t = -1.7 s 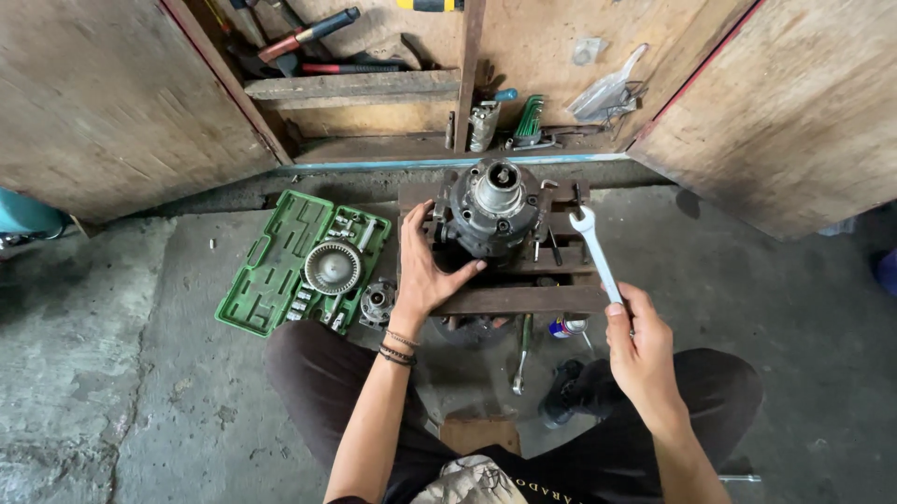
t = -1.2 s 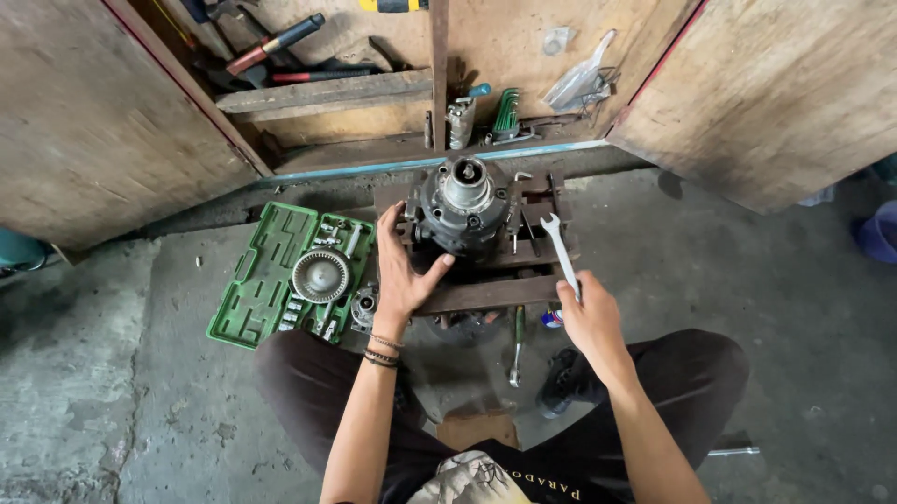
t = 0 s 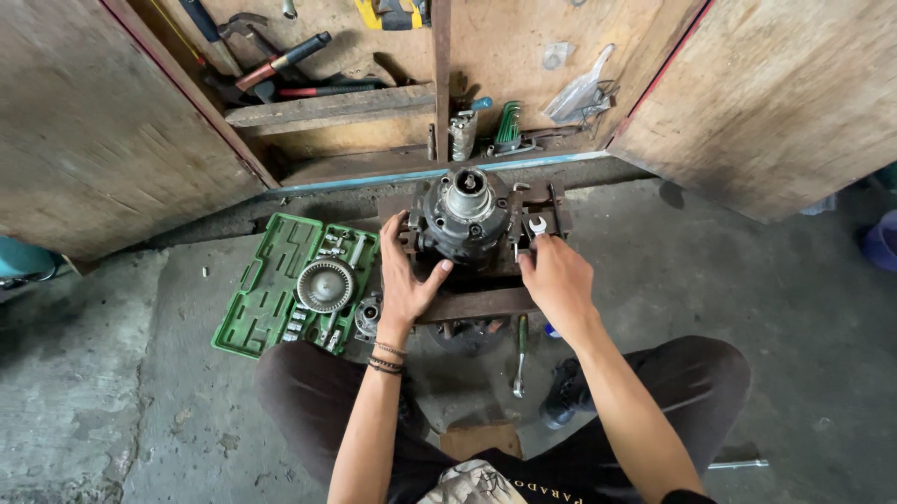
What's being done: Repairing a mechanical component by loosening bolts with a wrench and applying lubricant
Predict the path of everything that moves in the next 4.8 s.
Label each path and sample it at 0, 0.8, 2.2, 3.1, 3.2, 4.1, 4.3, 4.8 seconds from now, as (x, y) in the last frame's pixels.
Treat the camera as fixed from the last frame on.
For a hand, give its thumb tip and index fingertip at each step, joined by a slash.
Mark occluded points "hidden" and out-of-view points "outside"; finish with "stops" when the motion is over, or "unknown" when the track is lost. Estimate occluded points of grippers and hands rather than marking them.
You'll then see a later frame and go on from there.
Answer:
silver combination wrench: (542, 241) (538, 236) (531, 260) stops
long silver L-shaped hex key: (516, 227) (516, 227) (514, 260) (506, 260) (505, 261) (503, 242) (508, 239) (514, 238)
left hand: (454, 264)/(403, 213) (453, 264)/(405, 213) (452, 265)/(404, 214) (462, 223)/(415, 157) (483, 218)/(445, 153) (495, 236)/(479, 172) (505, 257)/(474, 166) (499, 253)/(477, 175)
right hand: (522, 258)/(535, 254) (521, 249)/(536, 248) (542, 304)/(548, 306) (538, 307)/(557, 319) (539, 308)/(554, 319) (514, 266)/(523, 244) (505, 258)/(535, 262) (519, 260)/(546, 258)

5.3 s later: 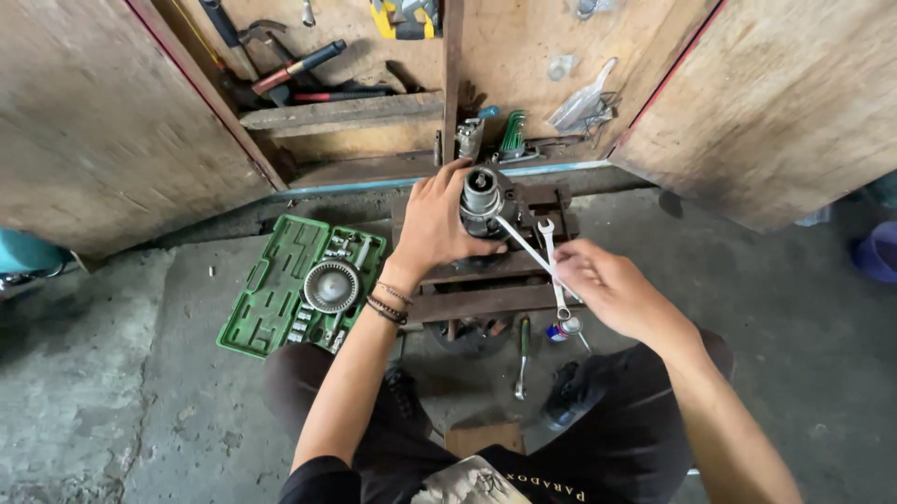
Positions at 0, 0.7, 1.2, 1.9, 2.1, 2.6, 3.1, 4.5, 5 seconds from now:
silver combination wrench: (554, 267) (550, 272) (573, 280) (593, 310) (551, 325) (464, 331) (460, 336) (451, 352) (450, 351)
left hand: (500, 252)/(480, 168) (480, 270)/(408, 197) (477, 251)/(400, 176) (524, 331)/(513, 302) (550, 346)/(544, 314) (466, 326)/(479, 327) (464, 331)/(475, 334) (455, 347)/(464, 345) (455, 346)/(463, 344)
right hand: (567, 277)/(561, 256) (554, 314)/(569, 305) (576, 324)/(581, 308) (582, 353)/(580, 338) (549, 382)/(544, 358) (513, 273)/(531, 270) (528, 261)/(534, 267) (530, 185)/(545, 182) (527, 202)/(545, 200)

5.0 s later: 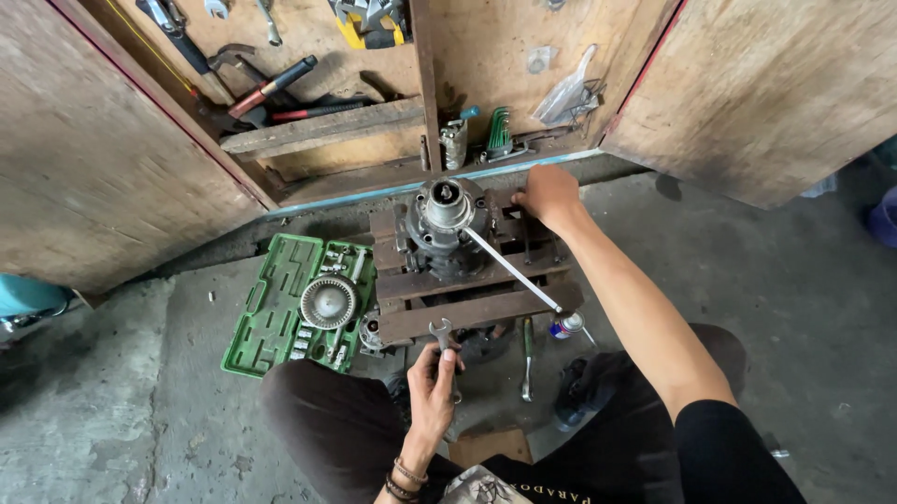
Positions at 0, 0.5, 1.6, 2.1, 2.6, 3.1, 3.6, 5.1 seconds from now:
silver combination wrench: (447, 358) (451, 360) (454, 362) (457, 361) (520, 335) (552, 298) (541, 211) (563, 280)
long dark bolt: (527, 235) (521, 212) (543, 218) (535, 215) stops
left hand: (451, 353)/(459, 350) (453, 354)/(463, 354) (456, 357)/(467, 355) (460, 352)/(468, 354) (528, 346)/(517, 332) (434, 219)/(416, 220) (458, 204)/(441, 176) (458, 257)/(405, 173)
right hand: (518, 201)/(537, 197) (528, 238)/(540, 234) (548, 230)/(571, 242) (567, 220)/(593, 244) (520, 364)/(506, 350) (558, 320)/(540, 305) (554, 233)/(537, 219) (564, 301)/(556, 287)

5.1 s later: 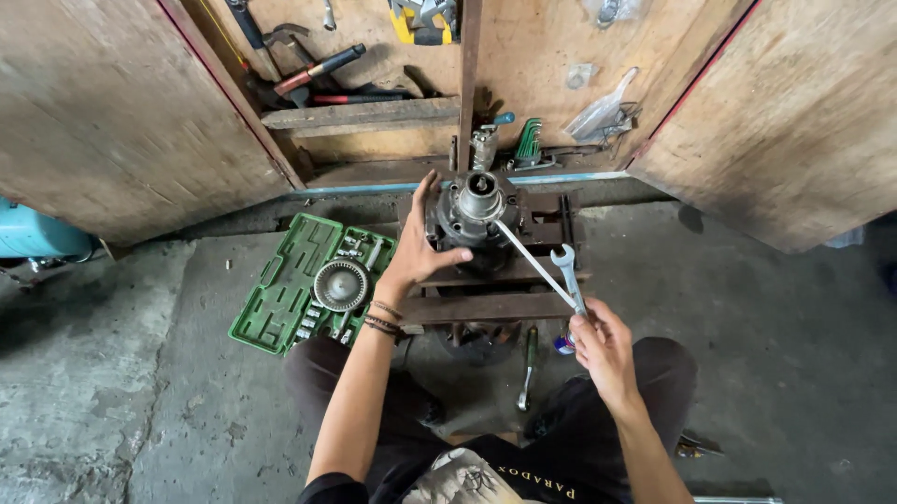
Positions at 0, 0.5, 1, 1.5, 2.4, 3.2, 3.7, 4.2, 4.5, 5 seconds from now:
dark metal compressor: (472, 224) (467, 227) (467, 230) (465, 228) (465, 236) (465, 233) (463, 231) (461, 231) (458, 239) (467, 237)
silver combination wrench: (576, 295) (543, 294) (537, 294) (539, 306) stops
long silver L-shaped hex key: (537, 263) (537, 263) (537, 263) (542, 248) (510, 223) (506, 227) (505, 223) (531, 208) (539, 214) hidden
left hand: (476, 260)/(433, 173) (481, 262)/(431, 205) (483, 265)/(430, 210) (478, 266)/(423, 212) (469, 284)/(428, 211) (487, 278)/(409, 205) (472, 262)/(426, 199) (472, 232)/(433, 197) (480, 216)/(456, 212) (491, 207)/(463, 214)
right hand: (574, 316)/(569, 302) (552, 315)/(552, 299) (543, 316)/(542, 294) (611, 285)/(608, 279) (529, 235)/(555, 249) (520, 238)/(532, 245) (524, 232)/(524, 229) (540, 225)/(539, 229) (542, 233)/(551, 242) (548, 238)/(558, 247)

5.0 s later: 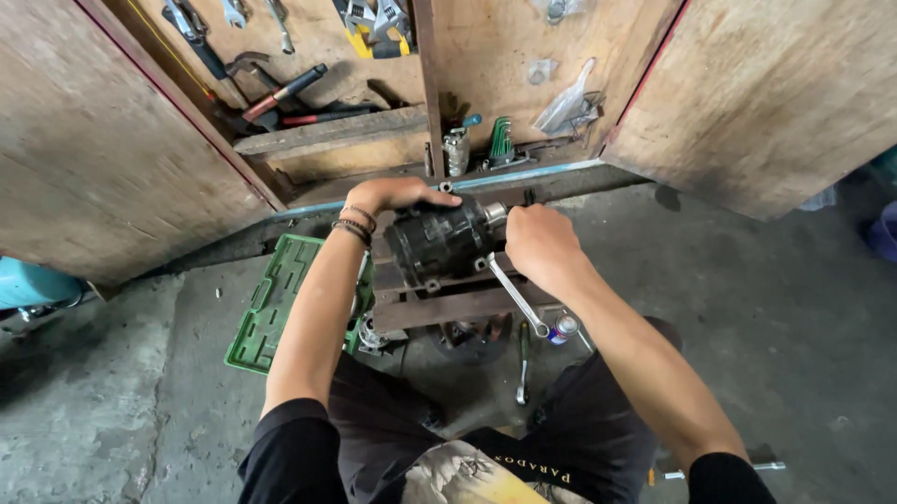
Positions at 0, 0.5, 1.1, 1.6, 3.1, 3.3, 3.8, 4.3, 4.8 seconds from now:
dark metal compressor: (442, 238) (453, 240) (453, 241) (455, 243) (458, 252) stops
left hand: (460, 208)/(437, 216) (481, 182)/(455, 186) (455, 187)/(437, 193) (459, 189)/(441, 195) (465, 204)/(444, 204) (465, 203)/(443, 205) (479, 204)/(454, 207) (465, 211)/(442, 209) (462, 209)/(438, 213)
right hand: (519, 233)/(530, 241) (507, 222)/(521, 231) (513, 232)/(528, 242) (505, 239)/(526, 238) (501, 277)/(527, 276) (504, 288)/(520, 281) (513, 282)/(528, 255) (492, 263)/(527, 256) (432, 100)/(506, 154)

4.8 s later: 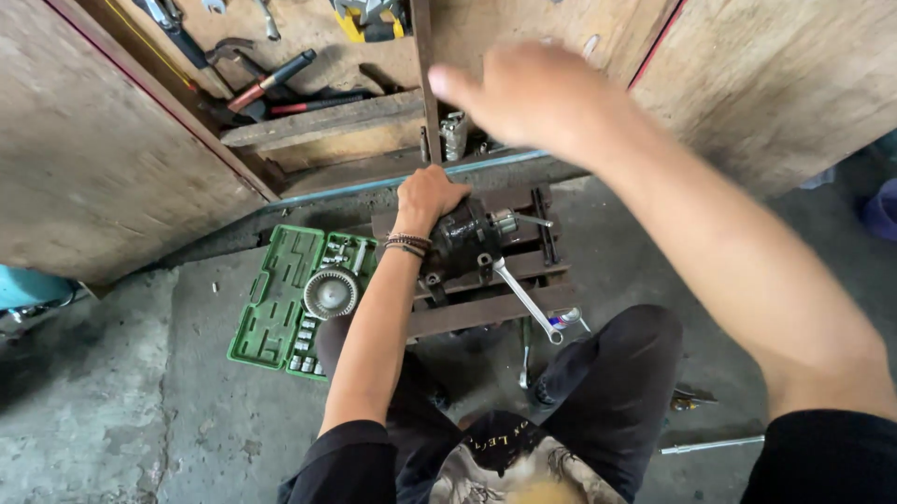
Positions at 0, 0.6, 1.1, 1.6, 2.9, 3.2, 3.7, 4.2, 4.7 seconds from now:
left hand: (464, 189)/(439, 193) (469, 188)/(440, 197) (472, 183)/(440, 188) (473, 181)/(436, 182) (467, 177)/(434, 180) (465, 179)/(434, 183) (470, 180)/(434, 182) (453, 172)/(439, 162) (473, 263)/(459, 179)
right hand: (443, 73)/(522, 131) (432, 130)/(482, 107) (547, 125)/(550, 126) (529, 299)/(550, 290) (505, 202)/(501, 208) (537, 162)/(532, 215) (536, 190)/(525, 227) (531, 193)/(526, 225) (533, 189)/(514, 216)

